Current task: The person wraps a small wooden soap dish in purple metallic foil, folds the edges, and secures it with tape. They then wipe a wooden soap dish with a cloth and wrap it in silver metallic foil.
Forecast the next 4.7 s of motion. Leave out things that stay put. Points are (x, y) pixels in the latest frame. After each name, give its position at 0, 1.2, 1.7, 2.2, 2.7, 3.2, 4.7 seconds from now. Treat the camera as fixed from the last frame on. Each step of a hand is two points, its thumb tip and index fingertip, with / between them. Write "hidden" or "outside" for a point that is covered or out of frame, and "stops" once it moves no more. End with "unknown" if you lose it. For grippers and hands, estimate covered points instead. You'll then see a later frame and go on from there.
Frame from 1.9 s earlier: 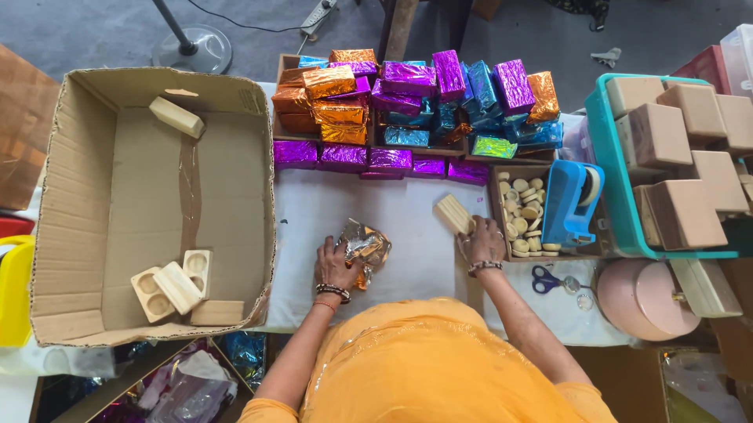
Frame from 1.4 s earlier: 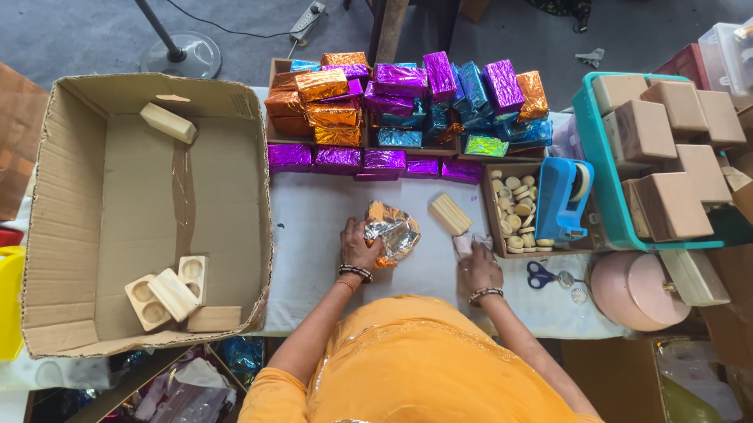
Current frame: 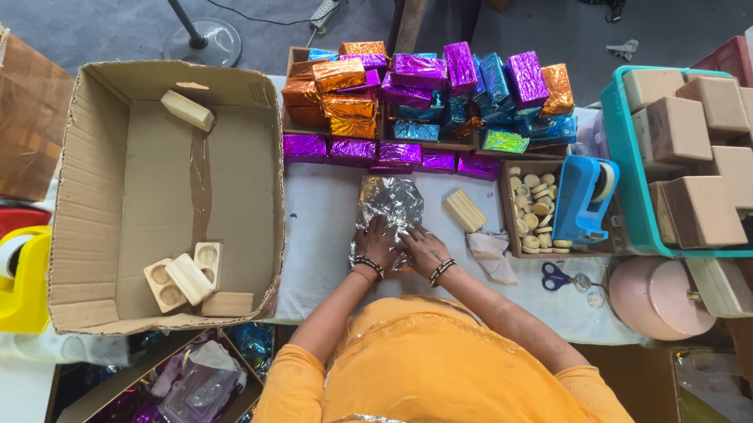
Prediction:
ridged wooden soap dish: (465, 210) (455, 203) (433, 212) (393, 243) (386, 252) (386, 244) (384, 241)
left hand: (399, 251)/(394, 228) (393, 284)/(400, 261) (398, 273)/(396, 244) (379, 267)/(368, 227) (382, 272)/(376, 237) (376, 254)/(372, 233) (377, 267)/(375, 251)
right hand: (407, 253)/(401, 234) (437, 226)/(440, 204) (437, 229)/(451, 202) (406, 263)/(402, 232) (403, 267)/(391, 238) (401, 255)/(395, 235) (394, 267)/(392, 237)

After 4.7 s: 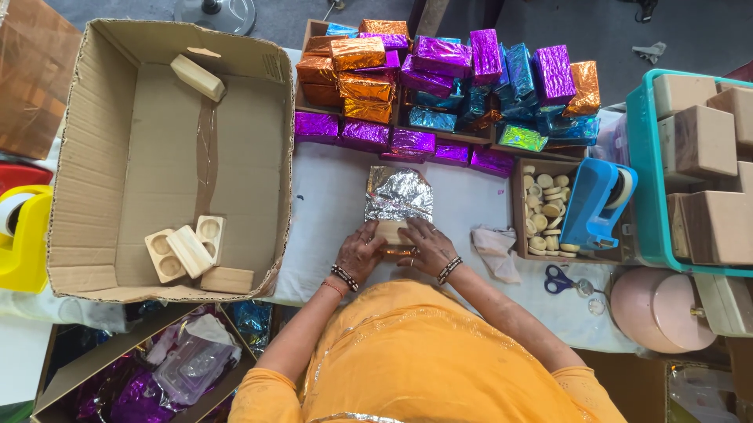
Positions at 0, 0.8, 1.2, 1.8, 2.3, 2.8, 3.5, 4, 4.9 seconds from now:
left hand: (383, 257)/(383, 241) (384, 238)/(386, 236) (393, 246)/(394, 237) (388, 241)/(392, 235) (388, 245)/(388, 234) (387, 242)/(389, 235) (386, 217)/(388, 217) (384, 211)/(384, 212) (386, 231)/(381, 213)
right hand: (400, 259)/(401, 229) (411, 239)/(412, 236) (418, 235)/(415, 228) (411, 250)/(408, 230) (410, 247)/(407, 225) (415, 246)/(409, 227) (415, 222)/(410, 214) (405, 234)/(404, 213) (414, 229)/(407, 214)

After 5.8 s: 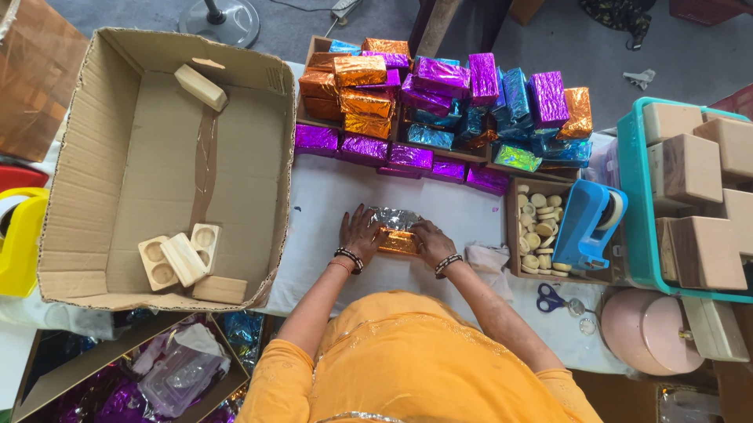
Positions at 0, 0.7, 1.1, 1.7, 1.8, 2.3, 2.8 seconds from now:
ridged wooden soap dish: (398, 241) (398, 239) (395, 238) (398, 233) (399, 232) (401, 227) (398, 222)
left hand: (385, 233)/(382, 225) (388, 238)/(388, 226) (386, 253)/(389, 224) (389, 239)/(386, 216) (389, 235)/(386, 216) (387, 224)/(383, 215) (392, 227)/(391, 213)
right hand: (414, 236)/(410, 230) (420, 239)/(423, 220) (408, 255)/(412, 226) (414, 241)/(415, 220) (414, 237)/(415, 218) (417, 226)/(415, 216) (415, 232)/(408, 215)

